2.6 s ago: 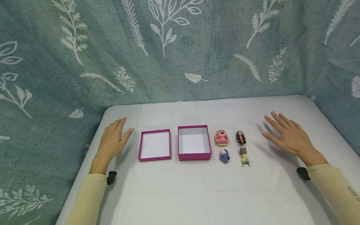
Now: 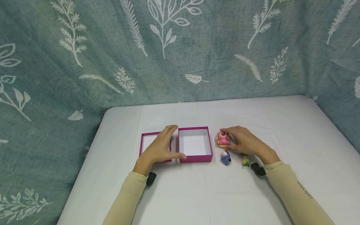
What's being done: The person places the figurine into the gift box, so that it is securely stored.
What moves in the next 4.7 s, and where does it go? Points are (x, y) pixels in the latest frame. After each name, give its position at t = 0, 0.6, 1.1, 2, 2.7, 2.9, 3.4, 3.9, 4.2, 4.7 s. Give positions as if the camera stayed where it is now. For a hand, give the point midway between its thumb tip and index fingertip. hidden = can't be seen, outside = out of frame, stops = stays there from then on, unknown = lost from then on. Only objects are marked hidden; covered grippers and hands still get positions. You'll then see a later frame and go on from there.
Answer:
pink bear figurine: (223, 139) (223, 139) (223, 139) (223, 140) (223, 139) (223, 140) (222, 135) (211, 133) (203, 137) (199, 141)
right hand: (226, 139) (226, 139) (226, 139) (226, 139) (225, 139) (225, 140) (224, 136) (214, 133) (207, 137) (203, 141)

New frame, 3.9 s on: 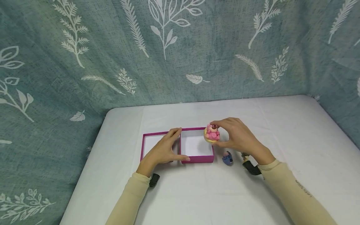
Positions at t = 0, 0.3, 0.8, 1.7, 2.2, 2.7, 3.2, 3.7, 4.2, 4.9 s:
pink bear figurine: (212, 133) (204, 137) (200, 141) (197, 143) (195, 144) (193, 145) (192, 144) stops
right hand: (215, 134) (208, 137) (204, 142) (201, 142) (198, 142) (196, 143) (195, 143) stops

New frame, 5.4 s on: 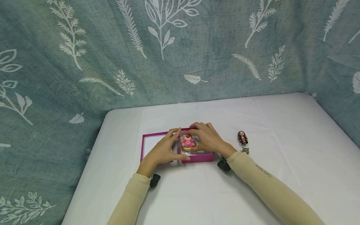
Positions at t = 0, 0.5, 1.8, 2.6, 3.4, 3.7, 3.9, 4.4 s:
right hand: (191, 142) (190, 141) (191, 142) (191, 142) (189, 141) (191, 139) (192, 138) (207, 139)

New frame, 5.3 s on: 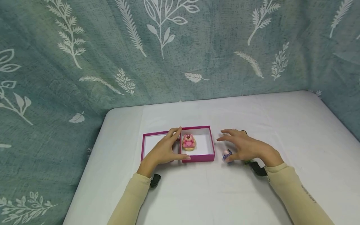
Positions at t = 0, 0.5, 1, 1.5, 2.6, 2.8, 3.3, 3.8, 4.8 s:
blue donkey figurine: (227, 156) (227, 156) (228, 156) (228, 156) (227, 156) (227, 156) (226, 153) (224, 150) (221, 148)
right hand: (224, 149) (227, 154) (230, 156) (231, 156) (230, 156) (230, 156) (229, 153) (227, 150) (225, 147)

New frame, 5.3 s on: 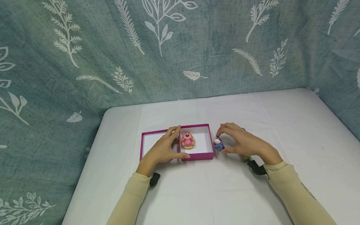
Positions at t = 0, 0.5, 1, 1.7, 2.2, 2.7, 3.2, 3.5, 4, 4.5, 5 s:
blue donkey figurine: (218, 144) (218, 143) (218, 141) (211, 138) (206, 139) (198, 142) (196, 144) (194, 145) (191, 147) (189, 148) (189, 148)
right hand: (222, 144) (222, 143) (221, 141) (215, 138) (210, 139) (202, 142) (200, 143) (198, 144) (196, 145) stops

